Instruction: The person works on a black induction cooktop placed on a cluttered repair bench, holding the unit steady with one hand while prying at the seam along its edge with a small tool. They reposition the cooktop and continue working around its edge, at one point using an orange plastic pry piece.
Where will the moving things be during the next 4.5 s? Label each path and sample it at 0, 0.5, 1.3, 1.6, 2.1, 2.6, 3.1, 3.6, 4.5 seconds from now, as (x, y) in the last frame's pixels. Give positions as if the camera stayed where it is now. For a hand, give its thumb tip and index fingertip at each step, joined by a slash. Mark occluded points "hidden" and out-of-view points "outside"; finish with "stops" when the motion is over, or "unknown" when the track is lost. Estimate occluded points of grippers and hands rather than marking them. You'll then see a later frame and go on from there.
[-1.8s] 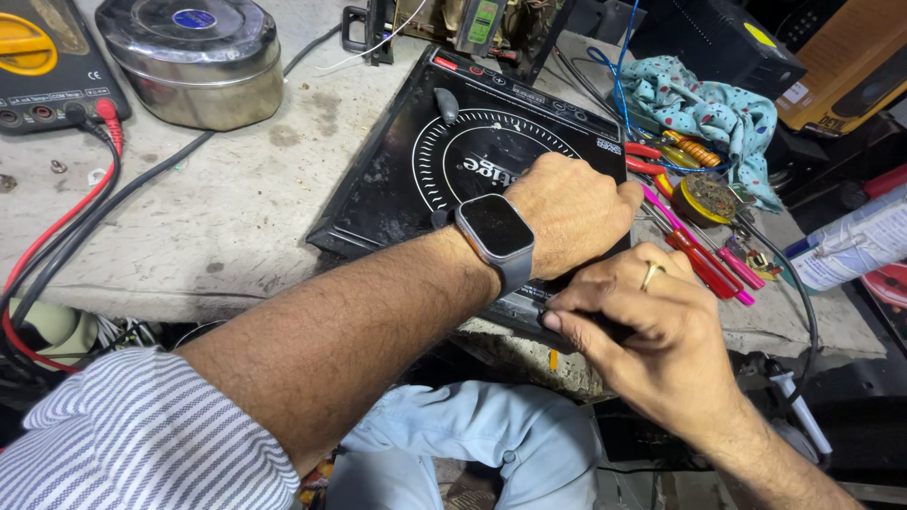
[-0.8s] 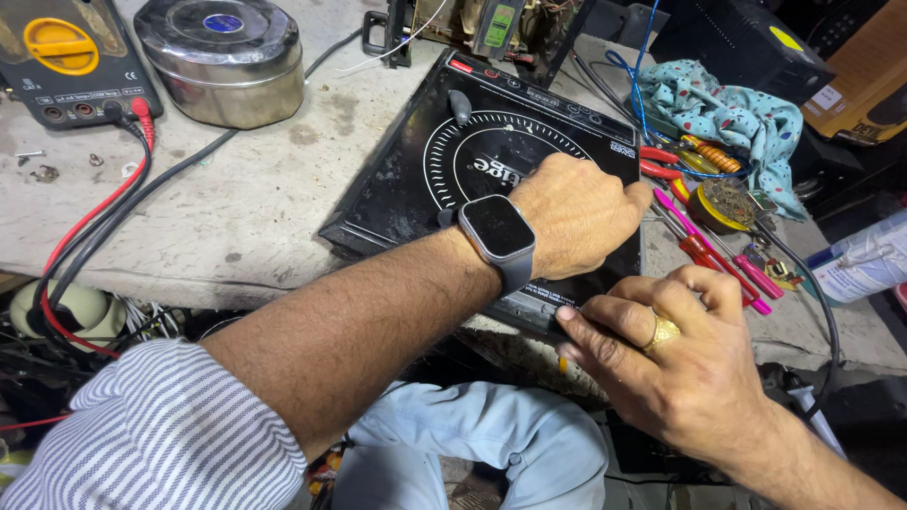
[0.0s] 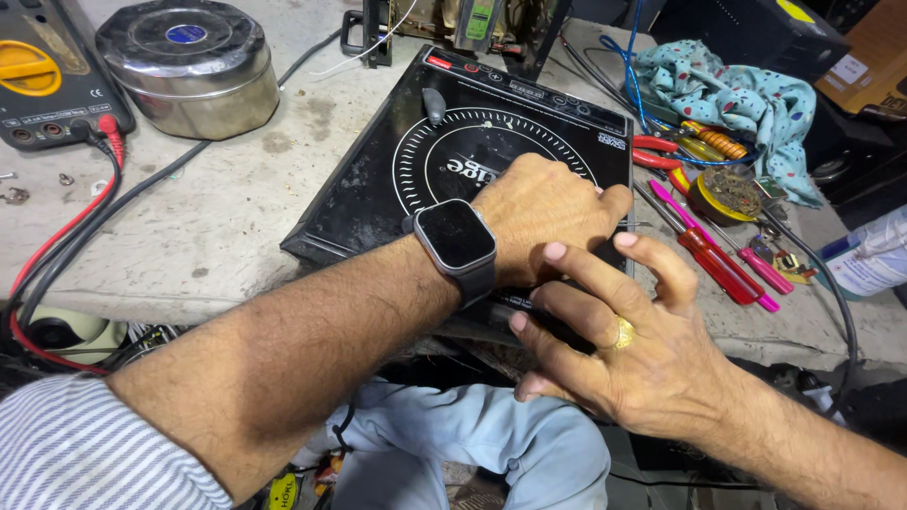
small flat metal blade: hidden (620, 230) (628, 227) (625, 223) (624, 230) (615, 229) (612, 223) (617, 228) (593, 211)
left hand: (589, 250)/(594, 205) (589, 233)/(588, 209) (589, 226)/(592, 202) (584, 235)/(594, 203) (579, 229)/(581, 210) (565, 224)/(572, 209) (566, 222)/(571, 204) (570, 229)/(571, 213) (583, 223)/(564, 208)
right hand: (520, 391)/(520, 327) (552, 405)/(555, 346) (607, 389)/(605, 370) (545, 398)/(547, 339) (587, 403)/(588, 354) (621, 373)/(614, 367) (596, 435)/(628, 354) (504, 398)/(586, 351) (619, 212)/(611, 200)

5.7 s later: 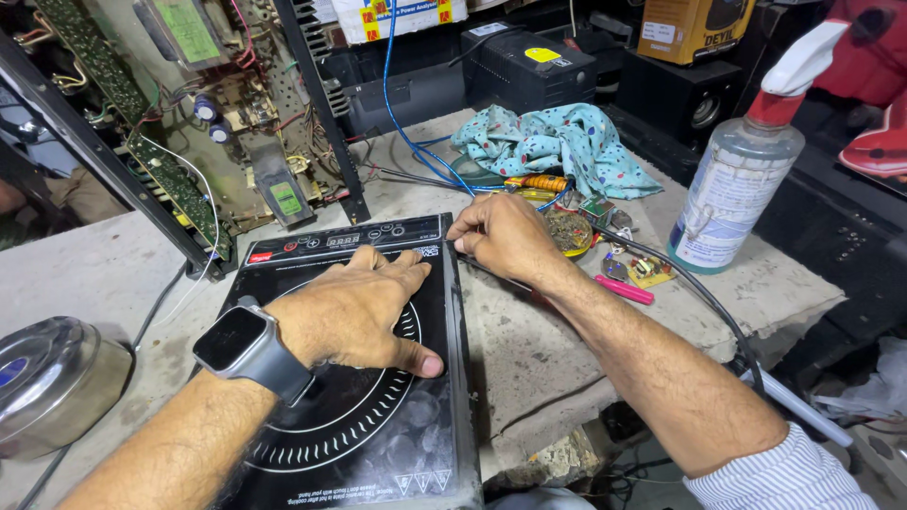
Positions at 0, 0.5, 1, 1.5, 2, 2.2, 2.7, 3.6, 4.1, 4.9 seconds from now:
small flat metal blade: (456, 252) hidden hidden hidden (466, 278) (465, 279) (469, 286) (475, 310) (478, 331) (487, 393)
left hand: (432, 377)/(419, 264) (436, 378)/(418, 271) (435, 376)/(417, 275) (438, 374)/(413, 269) (440, 373)/(415, 268) (441, 373)/(418, 267) (445, 373)/(418, 271) (451, 367)/(421, 276) (453, 360)/(420, 275) (457, 352)/(424, 264)
right hand: (457, 244)/(454, 236) (459, 248)/(457, 243) (463, 254)/(464, 245) (467, 260)/(466, 252) (469, 266)/(470, 262) (471, 269)/(471, 264) (475, 278)/(474, 273) (482, 311)/(484, 305) (486, 337)/(489, 331) (495, 400)/(501, 392)

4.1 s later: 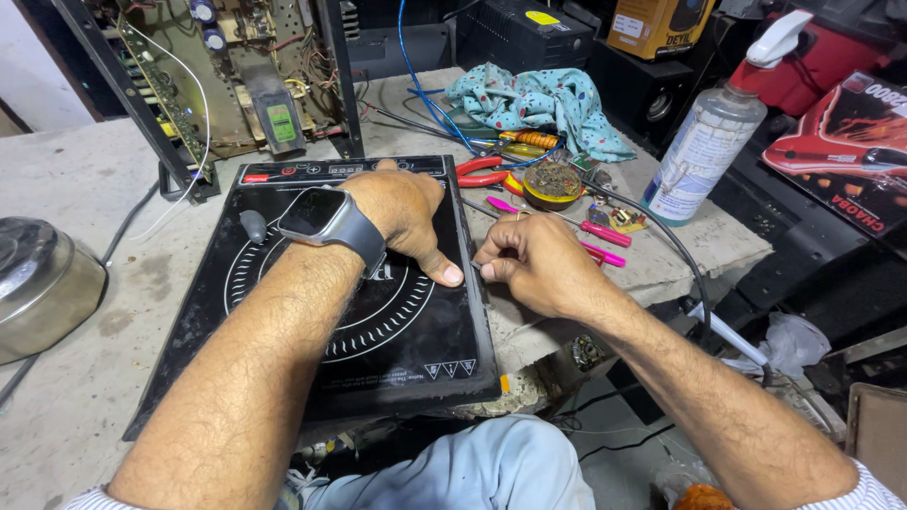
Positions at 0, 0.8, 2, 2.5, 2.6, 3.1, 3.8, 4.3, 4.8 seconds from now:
small flat metal blade: (475, 266) (486, 317) (508, 336) (482, 284) (486, 291) (494, 361) (489, 334) (510, 345) (488, 344)
right hand: (483, 272)/(485, 266) (494, 323)/(500, 315) (517, 327)/(517, 325) (487, 291)/(493, 283) (488, 296)/(493, 288) (504, 360)/(514, 354) (494, 337)/(499, 329) (521, 359)/(518, 349) (496, 347)/(496, 342)

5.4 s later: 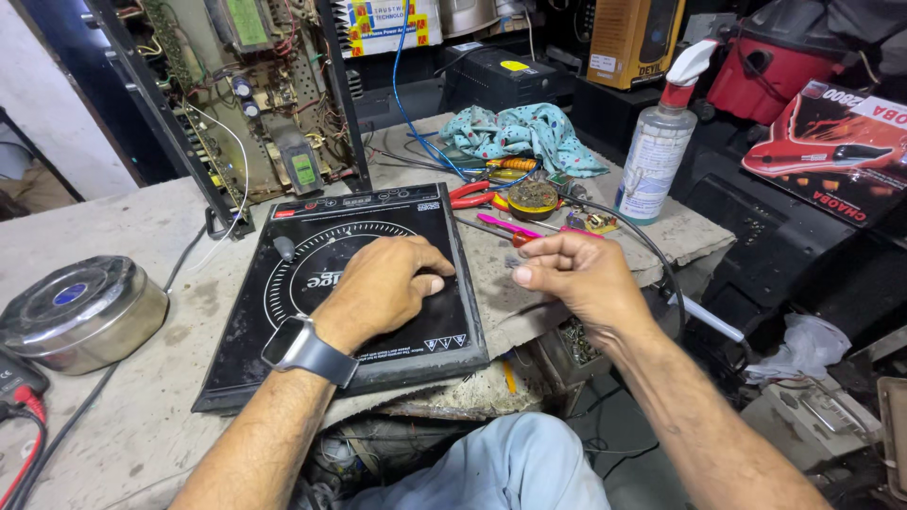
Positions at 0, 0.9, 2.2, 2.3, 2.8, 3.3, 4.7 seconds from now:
small flat metal blade: (513, 264) (438, 249) (433, 244) (430, 238) (451, 199) hidden hidden
left hand: (442, 282)/(447, 270) (438, 257)/(441, 267) (433, 256)/(426, 261) (429, 253)/(424, 256) (447, 207)/(440, 197) (481, 202)/(486, 192) (430, 256)/(426, 219)
right hand: (520, 275)/(524, 253) (461, 263)/(458, 214) (502, 200)/(509, 202) (509, 197)/(515, 200) (544, 209)/(550, 191) (555, 214)/(559, 204) (450, 208)/(460, 186)

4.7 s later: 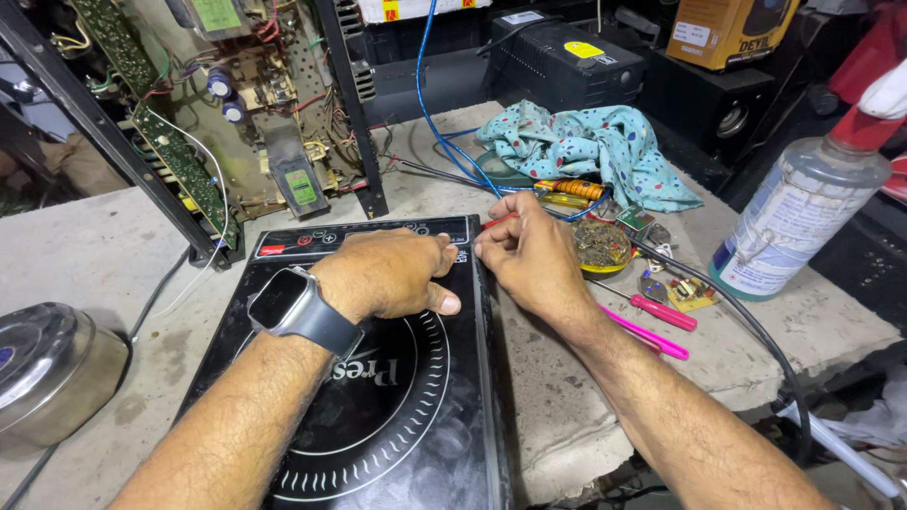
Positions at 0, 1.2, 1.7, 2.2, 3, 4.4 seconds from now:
left hand: (452, 311)/(451, 253) (471, 307)/(442, 279) (468, 303)/(452, 272) (467, 303)/(455, 266) (466, 300)/(456, 263) (450, 303)/(454, 245)
right hand: (482, 244)/(497, 216) (519, 266)/(507, 236) (521, 284)/(513, 253) (514, 313)/(512, 285) (516, 305)/(514, 269) (505, 257)/(507, 221)

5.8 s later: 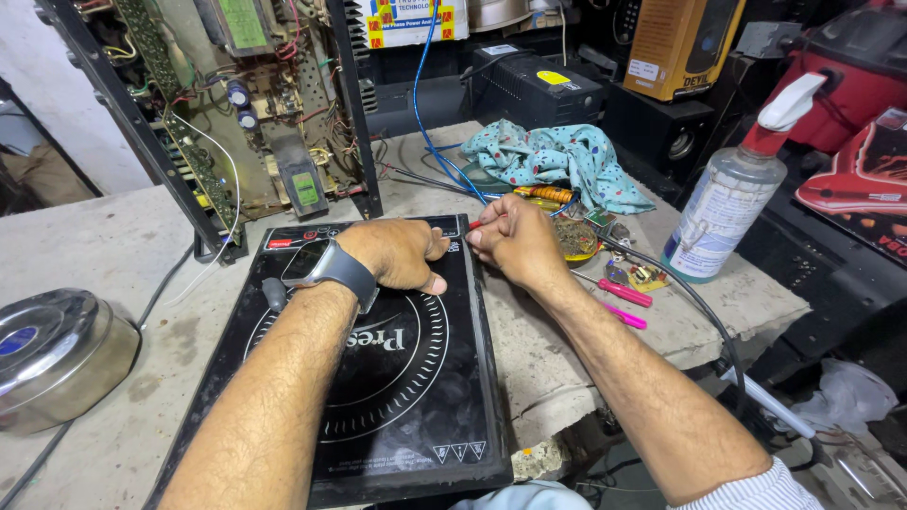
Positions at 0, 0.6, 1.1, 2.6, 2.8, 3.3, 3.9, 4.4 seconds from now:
orange plastic pry piece: (527, 452) hidden hidden hidden hidden hidden hidden (532, 255)
left hand: (441, 290)/(446, 243) (441, 291)/(446, 243) (435, 288)/(439, 243) (441, 289)/(446, 245) (443, 298)/(445, 243) (428, 327)/(425, 245) (432, 335)/(429, 246) (430, 340)/(429, 247)
right hand: (475, 232)/(484, 221) (493, 245)/(480, 218) (499, 263)/(487, 221) (513, 346)/(495, 296) (518, 361)/(495, 312) (610, 428)/(640, 400) (486, 442)/(496, 440) (527, 279)/(522, 279)

